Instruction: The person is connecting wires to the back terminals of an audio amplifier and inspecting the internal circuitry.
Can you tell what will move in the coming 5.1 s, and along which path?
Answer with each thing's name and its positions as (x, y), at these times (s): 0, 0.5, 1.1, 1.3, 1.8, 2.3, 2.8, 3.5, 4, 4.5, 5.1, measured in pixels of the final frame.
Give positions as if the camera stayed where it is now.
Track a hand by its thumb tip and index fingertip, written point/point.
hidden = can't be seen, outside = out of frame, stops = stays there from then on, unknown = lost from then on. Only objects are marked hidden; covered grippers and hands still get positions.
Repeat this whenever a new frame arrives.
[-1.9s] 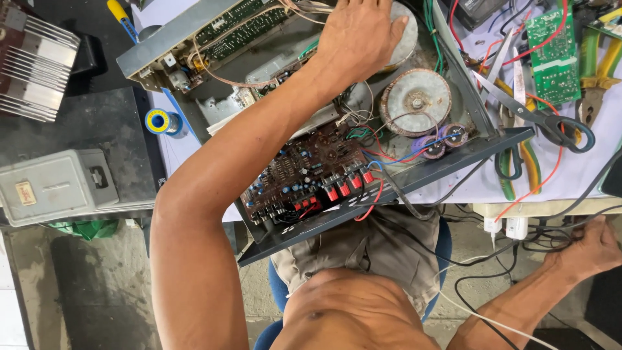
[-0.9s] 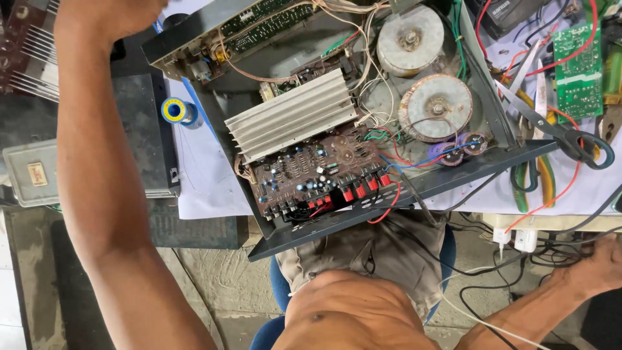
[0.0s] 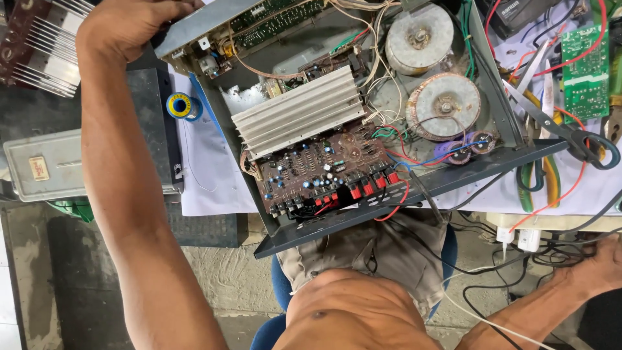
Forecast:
black power cord with plug: (583, 251) (581, 250) (581, 249) (581, 250) (583, 249) (583, 250) (564, 258) (557, 257) (555, 258) (545, 250) (550, 252)
left hand: (190, 11)/(198, 6) (151, 75)/(165, 73) (191, 66)/(197, 70) (199, 60)/(193, 63) (201, 60)/(172, 69) (200, 60)/(184, 54) (300, 142)/(252, 90) (295, 153)/(276, 98) (288, 151)/(278, 99) stops
right hand: (597, 240)/(600, 255) (594, 239)/(600, 260) (596, 237)/(599, 255) (595, 238)/(597, 254) (594, 240)/(598, 257) (604, 238)/(605, 254) (602, 250)/(588, 241) (591, 246)/(576, 262) (587, 248)/(579, 235) (575, 235)/(570, 225) (527, 229)/(532, 228)

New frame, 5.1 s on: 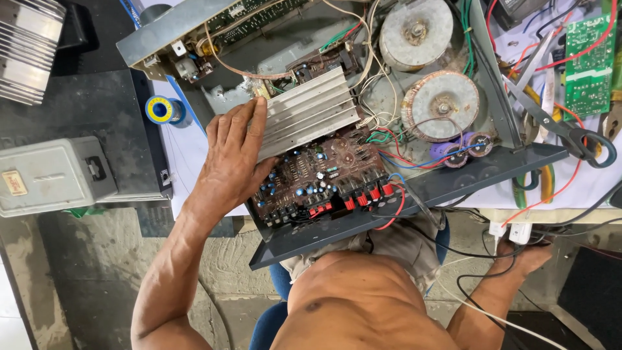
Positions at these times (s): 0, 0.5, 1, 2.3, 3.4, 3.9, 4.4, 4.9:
black power cord with plug: (536, 239) (535, 239) (536, 239) (531, 237) (531, 238) (530, 246) (573, 319) (563, 218)
left hand: (273, 158)/(263, 104) (275, 158)/(263, 101) (274, 159)/(264, 104) outside outside outside outside (225, 20)/outside
right hand: (515, 218)/(521, 215) (515, 221)/(528, 223) (513, 230)/(532, 235) (517, 224)/(533, 229) (537, 230)/(538, 229) (550, 248)/(546, 240) outside/(592, 339) (541, 217)/(533, 195)

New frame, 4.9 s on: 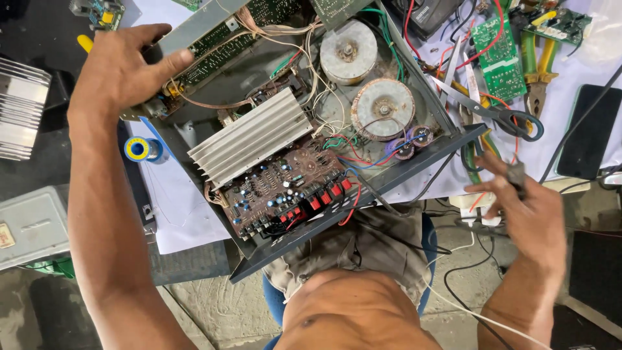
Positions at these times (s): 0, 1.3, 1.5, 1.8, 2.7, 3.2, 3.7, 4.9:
open amplifier chassis: (306, 124) (288, 145) (285, 143) (285, 135) (285, 136) (288, 135) (284, 135) (291, 140)
black power cord with plug: (515, 178) (473, 121) (463, 104) (454, 64) (562, 179) (409, 199) (401, 186) (395, 211)
left hand: (191, 54)/(165, 27) (161, 122)/(126, 111) (154, 135)/(119, 127) (158, 145)/(122, 138) (169, 156)/(135, 153) (163, 183)/(130, 165) (160, 195)/(131, 175) (168, 223)/(141, 190)
right hand: (496, 180)/(488, 164) (458, 109)/(439, 109) (449, 91)/(430, 91) (443, 52)/(420, 55) (532, 189)/(520, 195) (392, 198)/(399, 186) (380, 186)/(397, 176) (371, 205)/(380, 172)

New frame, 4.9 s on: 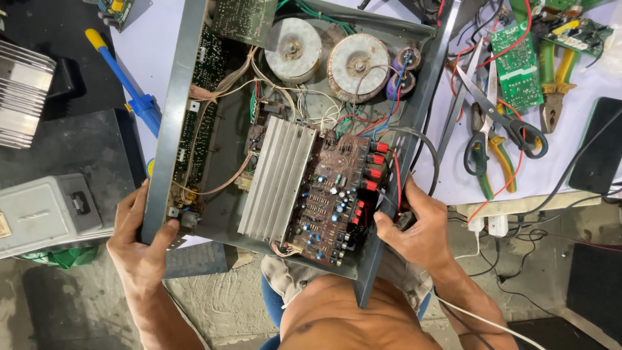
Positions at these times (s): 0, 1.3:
open amplifier chassis: (299, 141) (321, 121)
black power cord with plug: (404, 220) (465, 130)
left hand: (172, 221)/(145, 185) (251, 250)/(213, 224)
right hand: (380, 212)/(391, 180) (441, 128)/(432, 105)

